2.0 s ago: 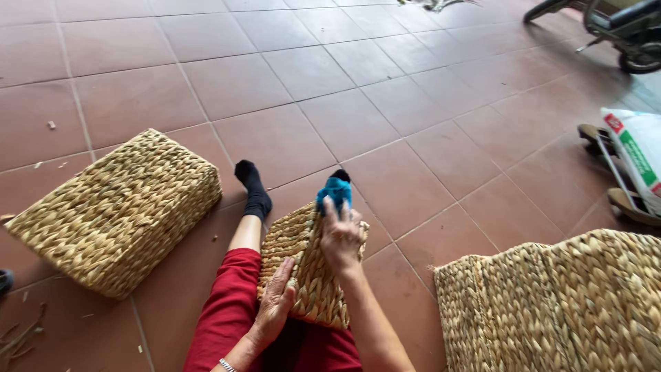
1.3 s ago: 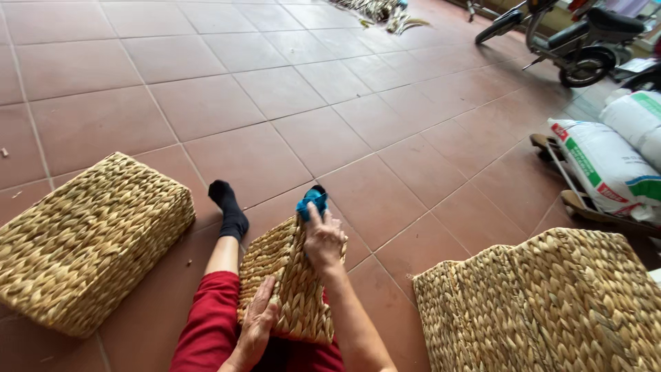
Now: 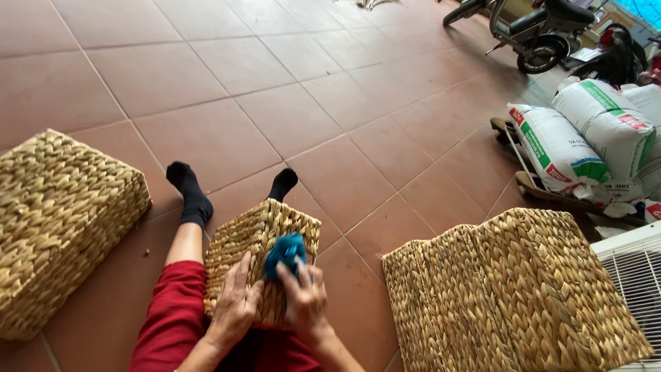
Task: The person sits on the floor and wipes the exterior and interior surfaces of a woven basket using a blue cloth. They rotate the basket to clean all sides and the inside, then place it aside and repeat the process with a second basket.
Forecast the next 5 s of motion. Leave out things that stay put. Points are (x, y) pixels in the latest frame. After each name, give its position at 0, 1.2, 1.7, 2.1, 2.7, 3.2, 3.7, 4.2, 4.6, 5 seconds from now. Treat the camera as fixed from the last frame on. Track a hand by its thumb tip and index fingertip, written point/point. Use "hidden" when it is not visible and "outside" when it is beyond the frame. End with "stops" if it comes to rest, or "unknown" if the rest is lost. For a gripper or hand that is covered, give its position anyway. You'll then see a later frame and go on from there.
blue cloth: (286, 254) (314, 232) (260, 227) (253, 286) (279, 201) (275, 220) (271, 302) (288, 229) (281, 275) (293, 245)
left hand: (259, 284)/(247, 253) (251, 288)/(240, 258) (241, 282)/(241, 258) (224, 288)/(240, 268) (235, 287)/(239, 263) (248, 286)/(243, 261) (243, 293)/(241, 268) (236, 299)/(234, 272) (247, 301)/(240, 272) (246, 302)/(240, 272)
right hand: (292, 285)/(282, 265) (312, 255)/(311, 234) (266, 254)/(257, 234) (249, 321)/(240, 296) (280, 222)/(275, 200) (281, 241)/(272, 221) (276, 335)/(262, 318) (291, 256)/(283, 233) (287, 301)/(277, 285) (296, 269)/(287, 251)

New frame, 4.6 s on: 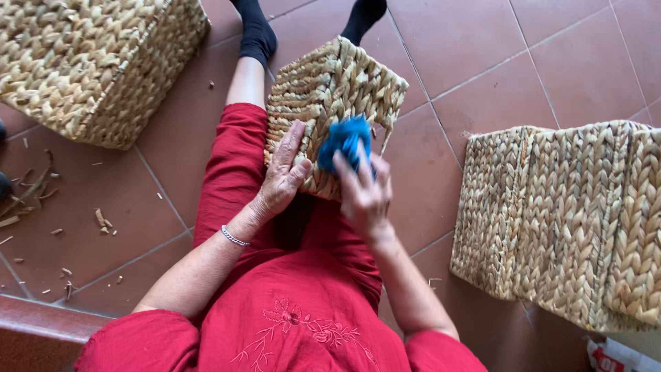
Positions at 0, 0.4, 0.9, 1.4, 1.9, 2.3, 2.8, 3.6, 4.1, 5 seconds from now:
blue cloth: (346, 143) (367, 106) (384, 113) (314, 146) (276, 159) (308, 153) (309, 156) (231, 146) (226, 143) (184, 103)
small woven basket with handle slots: (333, 114) (328, 119) (330, 117) (259, 115) (226, 92) (211, 98) (209, 95) (227, 93) (228, 93) (227, 81)
left hand: (305, 163)/(300, 127) (304, 164)/(300, 128) (310, 166)/(300, 125) (222, 154)/(209, 123) (150, 99)/(164, 100) (119, 98)/(119, 90) (118, 95)/(124, 101) (202, 125)/(160, 101) (181, 117)/(164, 93) (234, 157)/(180, 92)
right hand: (350, 173)/(339, 154) (366, 138)/(358, 113) (381, 145)/(382, 123) (311, 159)/(324, 128) (278, 179)/(274, 152) (311, 145)/(322, 130) (299, 152)/(317, 134) (247, 179)/(239, 148) (232, 177)/(228, 143) (206, 135)/(178, 109)

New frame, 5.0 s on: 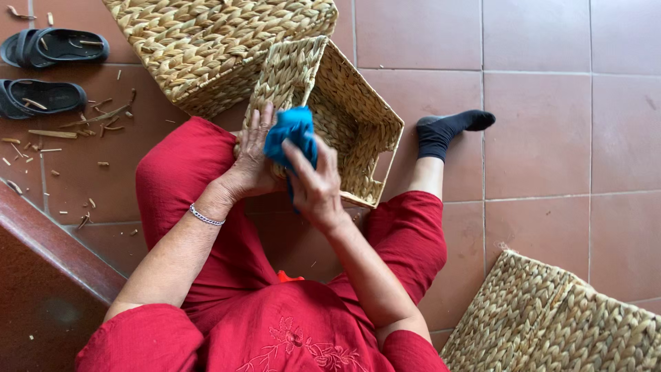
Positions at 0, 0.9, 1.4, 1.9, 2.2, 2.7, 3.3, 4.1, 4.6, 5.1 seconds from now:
blue cloth: (291, 136) (404, 136) (380, 203) (309, 166) (369, 202) (342, 191) (304, 180) (348, 199) (377, 231) (374, 197)
small woven basket with handle slots: (325, 119) (323, 127) (325, 124) (326, 122) (325, 121) (326, 131) (327, 123) (342, 125) (368, 130) (386, 149)
left hand: (295, 183)/(282, 112) (302, 195)/(294, 134) (302, 193)/(293, 132) (296, 181)/(287, 117) (299, 189)/(287, 115) (292, 191)/(281, 121) (290, 181)/(282, 120) (316, 201)/(309, 128) (331, 154)/(327, 140) (333, 173)/(334, 148)
right hand: (293, 168)/(287, 143) (399, 125)/(419, 104) (373, 198)/(381, 188) (317, 204)/(314, 175) (360, 214)/(369, 190) (339, 218)/(345, 193) (309, 214)/(303, 189) (343, 219)/(356, 193) (376, 238)/(394, 213) (362, 244)/(362, 220)

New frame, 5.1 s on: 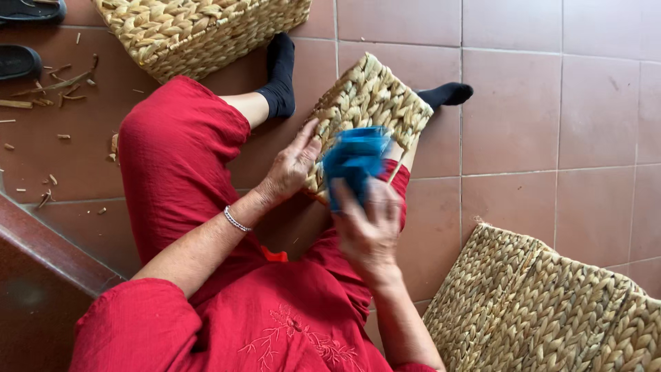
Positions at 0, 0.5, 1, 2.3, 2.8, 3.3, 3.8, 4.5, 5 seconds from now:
blue cloth: (355, 162) (380, 64) (389, 64) (444, 189) (484, 214) (440, 202) (444, 203) (433, 223) (440, 247)
small woven basket with handle slots: (367, 119) (355, 144) (353, 139) (386, 160) (400, 182) (389, 194) (387, 196) (384, 192) (393, 188)
left hand: (314, 143)/(314, 119) (314, 136)/(318, 115) (319, 139)/(322, 115) (338, 139)/(357, 140) (346, 181)/(333, 169) (342, 178)/(334, 158) (340, 189)/(332, 166) (340, 182)/(327, 162) (356, 185)/(341, 162)
right hand: (344, 211)/(344, 185) (360, 99)/(369, 61) (380, 91)/(387, 56) (427, 204)/(447, 179) (478, 213)/(496, 202) (411, 199)/(438, 191) (432, 218)/(445, 196) (414, 229)/(446, 216) (439, 233)/(442, 232)

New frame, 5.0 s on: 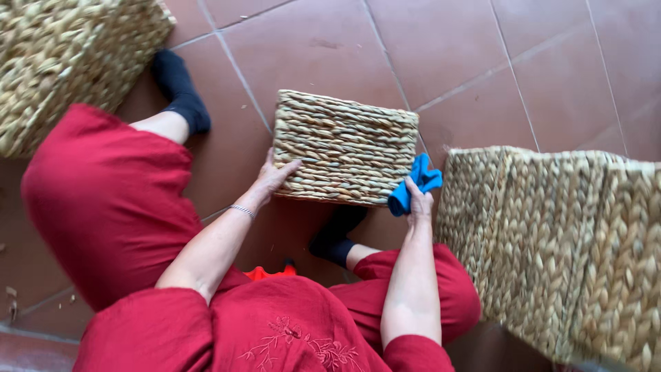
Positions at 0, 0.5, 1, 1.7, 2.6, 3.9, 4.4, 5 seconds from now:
blue cloth: (415, 184) (412, 44) outside (369, 67) (458, 128) (417, 170) (483, 193) (554, 287)
small woven basket with handle slots: (345, 147) outside outside outside hidden hidden hidden hidden
left hand: (304, 160)/(284, 143) (176, 57)/(143, 30) outside outside (281, 223)/(273, 216) (277, 262)/(270, 255) (307, 222)/(306, 210) (346, 228)/(347, 226)
right hand: (408, 171)/(413, 169) (415, 51)/(409, 32) outside (356, 79)/(364, 58) (432, 144)/(465, 131) (388, 197)/(431, 171) (454, 196)/(502, 198) (523, 280)/(537, 281)

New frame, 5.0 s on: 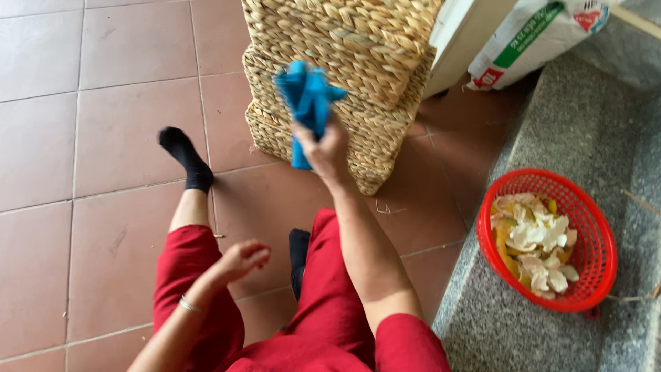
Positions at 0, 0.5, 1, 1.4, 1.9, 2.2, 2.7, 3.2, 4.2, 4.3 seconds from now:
blue cloth: (307, 101) (460, 75) (449, 53) (319, 62) (259, 158) (243, 160) (223, 173) (139, 256) (261, 166) (271, 163)
narrow woven basket: (346, 41) (346, 41) (314, 28) (170, 117) (209, 214) (213, 222) (219, 219) (225, 211) (214, 219) (213, 218)
left hand: (269, 253)/(272, 250) (239, 4)/outside (213, 14)/outside (54, 159)/outside (157, 241)/(127, 236) (146, 260)/(158, 251) (152, 265)/(156, 253) (149, 263)/(165, 246) (141, 265)/(155, 251) (139, 265)/(156, 250)
right hand: (297, 125)/(304, 112) (461, 72)/(478, 64) (451, 46)/(450, 32) (311, 54)/(314, 68) (248, 162)/(250, 148) (238, 183)/(241, 172) (243, 190)/(221, 164) (167, 265)/(135, 255) (271, 187)/(262, 163) (270, 185)/(270, 160)

